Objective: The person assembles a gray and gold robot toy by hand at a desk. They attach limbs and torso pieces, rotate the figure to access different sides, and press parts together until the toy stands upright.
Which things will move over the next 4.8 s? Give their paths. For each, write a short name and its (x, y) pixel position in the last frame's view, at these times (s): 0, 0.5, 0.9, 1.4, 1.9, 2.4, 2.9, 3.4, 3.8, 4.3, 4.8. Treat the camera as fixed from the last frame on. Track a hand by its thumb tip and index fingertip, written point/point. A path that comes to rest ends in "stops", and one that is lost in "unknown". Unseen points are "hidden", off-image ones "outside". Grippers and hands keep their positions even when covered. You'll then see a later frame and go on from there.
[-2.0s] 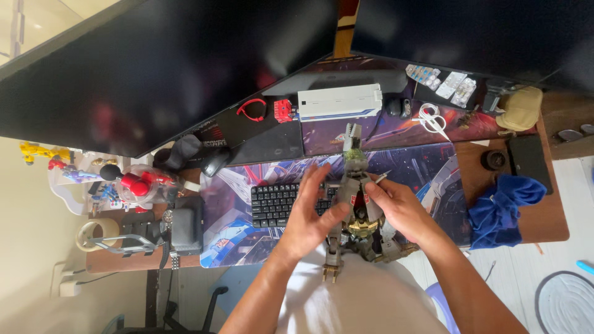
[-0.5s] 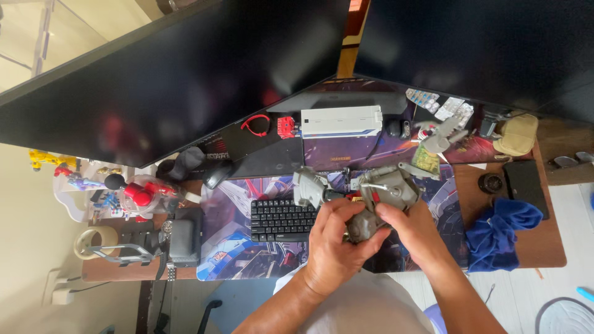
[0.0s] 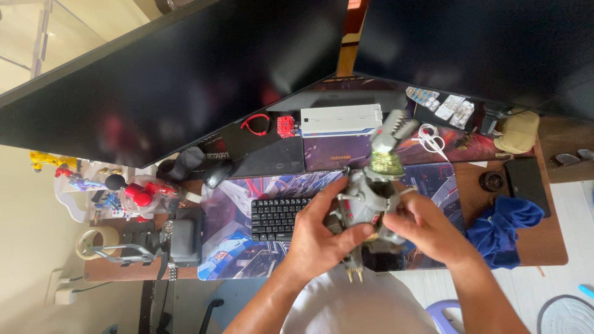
gray and gold robot dinosaur toy: (368, 209) (369, 232) (365, 234) (363, 236) (367, 232) (361, 234) (359, 236) (358, 239) (357, 234) (360, 206) (363, 214)
left hand: (370, 230)/(343, 179) (363, 244)/(340, 196) (360, 232)/(344, 189) (357, 232)/(341, 211) (358, 249)/(356, 196) (351, 264)/(357, 197) (355, 267)/(346, 205) (357, 272)/(346, 210) (355, 266)/(346, 205) (367, 226)/(341, 180) (367, 229)/(345, 188)
right hand: (384, 222)/(373, 196) (385, 236)/(364, 195) (382, 235)/(358, 201) (377, 241)/(358, 206) (384, 222)/(362, 199) (377, 220)/(358, 204) (375, 237)/(355, 209) (376, 240)/(360, 207) (370, 241)/(357, 200) (375, 228)/(378, 190) (386, 234)/(384, 203)

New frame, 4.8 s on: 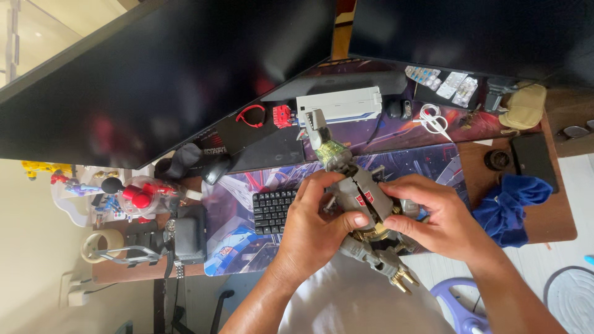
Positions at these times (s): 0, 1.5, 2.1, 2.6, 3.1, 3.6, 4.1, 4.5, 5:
gray and gold robot dinosaur toy: (362, 204) (368, 216) (367, 215) (363, 215) (363, 214) (358, 214) (358, 212) (359, 208) (361, 214)
left hand: (367, 219)/(342, 178) (364, 226)/(350, 192) (361, 225)/(349, 191) (357, 223)/(347, 190) (360, 221)/(349, 188) (358, 213)/(349, 185) (356, 214)/(350, 184) (353, 210)/(345, 183) (357, 217)/(346, 187)
right hand: (386, 222)/(383, 191) (383, 214)/(385, 197) (373, 230)/(383, 194) (373, 223)/(379, 195) (376, 225)/(379, 207) (373, 211)/(367, 204) (369, 223)/(370, 205) (379, 213)/(377, 183) (377, 210)/(368, 184)

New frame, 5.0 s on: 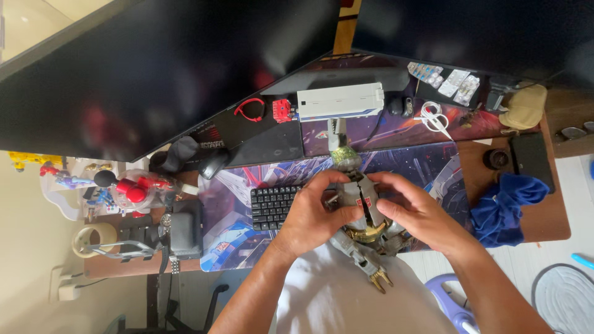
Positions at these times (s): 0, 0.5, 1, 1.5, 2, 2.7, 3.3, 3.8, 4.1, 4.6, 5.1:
gray and gold robot dinosaur toy: (363, 209) (365, 214) (366, 215) (365, 217) (359, 207) (372, 197) (342, 172) (355, 173) (356, 174) (345, 169) (341, 164)
left hand: (359, 211)/(348, 181) (361, 218)/(350, 189) (361, 218)/(356, 191) (363, 219)/(359, 187) (354, 210)/(345, 180) (368, 211)/(339, 149) (329, 162)/(305, 144) (363, 168)/(331, 124) (353, 165)/(335, 130) (330, 151)/(312, 120) (325, 137)/(312, 108)
right hand: (378, 205)/(370, 179) (379, 213)/(369, 184) (378, 215)/(362, 181) (381, 216)/(365, 183) (376, 216)/(358, 169) (405, 154)/(370, 160) (365, 203)/(379, 178) (346, 200)/(351, 161) (348, 196)/(352, 159) (334, 202)/(362, 133) (333, 198)/(349, 158)

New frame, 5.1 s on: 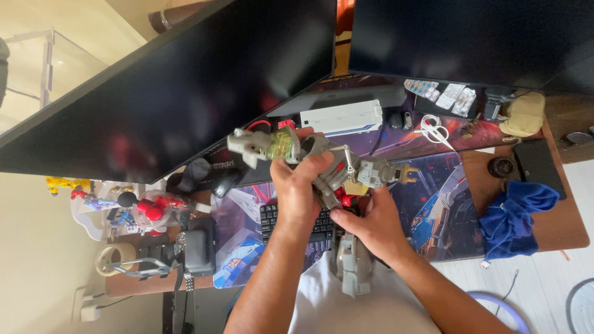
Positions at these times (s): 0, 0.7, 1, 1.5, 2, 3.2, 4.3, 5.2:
gray and gold robot dinosaur toy: (340, 181) (342, 175) (343, 176) (341, 179) (352, 171) (355, 198) (366, 183) (377, 182)
left hand: (321, 156)/(309, 130) (327, 151)/(316, 137) (324, 152)/(315, 135) (315, 142)/(320, 137) (345, 173)/(331, 144) (320, 162)/(339, 163) (366, 211)/(342, 188) (426, 243)/(413, 215)
right hand: (334, 214)/(348, 175) (356, 194)/(352, 178) (367, 200)/(366, 183) (361, 202)/(364, 175) (369, 194)/(376, 170) (393, 212)/(372, 174) (379, 211)/(387, 166) (389, 194)/(407, 163)

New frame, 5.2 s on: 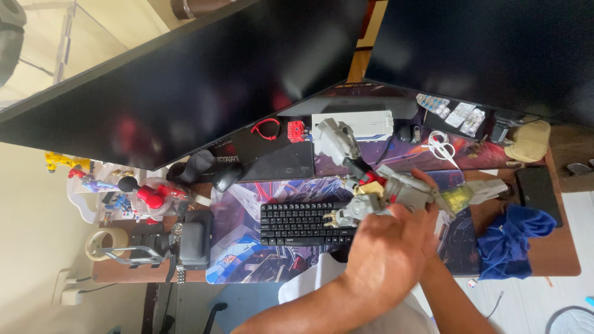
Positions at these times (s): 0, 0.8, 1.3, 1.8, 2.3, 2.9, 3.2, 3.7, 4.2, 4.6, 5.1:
gray and gold robot dinosaur toy: (385, 190) (385, 191) (384, 198) (357, 185) (348, 197) (368, 203) (365, 202) (360, 207) (360, 210) (363, 198) (376, 214)
left hand: (432, 254)/(422, 225) (377, 223)/(351, 187) (380, 236)/(366, 192) (354, 182)/(348, 169) (323, 194)/(342, 189) (336, 200)/(342, 191) (362, 229)/(344, 196) (359, 232)/(343, 201) (356, 237)/(339, 205) (356, 226)/(347, 202) (363, 223)/(347, 195)
right hand: (395, 203)/(415, 174) (410, 205)/(406, 178) (409, 202)/(410, 175) (412, 157)/(393, 142) (388, 225)/(366, 187) (398, 184)/(372, 177) (394, 181)/(370, 176) (380, 188)/(371, 175) (371, 194)/(366, 177) (358, 236)/(365, 185) (360, 250)/(362, 191)

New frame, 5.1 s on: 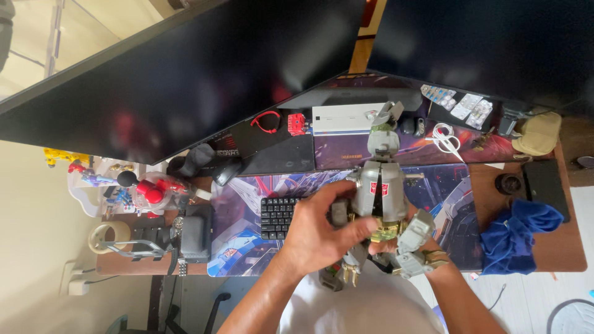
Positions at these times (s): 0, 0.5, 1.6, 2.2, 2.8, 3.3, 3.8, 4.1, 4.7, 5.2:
gray and gold robot dinosaur toy: (380, 209) (384, 202) (377, 198) (373, 191) (374, 186) (383, 192) (369, 190) (366, 178) (374, 195) (341, 170)
left hand: (366, 218)/(351, 190) (363, 195)/(351, 170) (339, 179)/(338, 169) (373, 198)/(355, 186) (389, 232)/(411, 208) (362, 226)/(366, 199) (358, 212)/(356, 183) (356, 198)/(347, 172) (357, 226)/(361, 200) (331, 197)/(319, 166)
right hand: (363, 245)/(366, 185) (364, 235)/(377, 180) (361, 230)/(374, 194) (371, 207)/(387, 181) (372, 208)/(388, 192) (362, 223)/(376, 200) (366, 230)/(376, 195) (362, 222)/(373, 188) (375, 228)/(384, 193) (359, 213)/(372, 161)

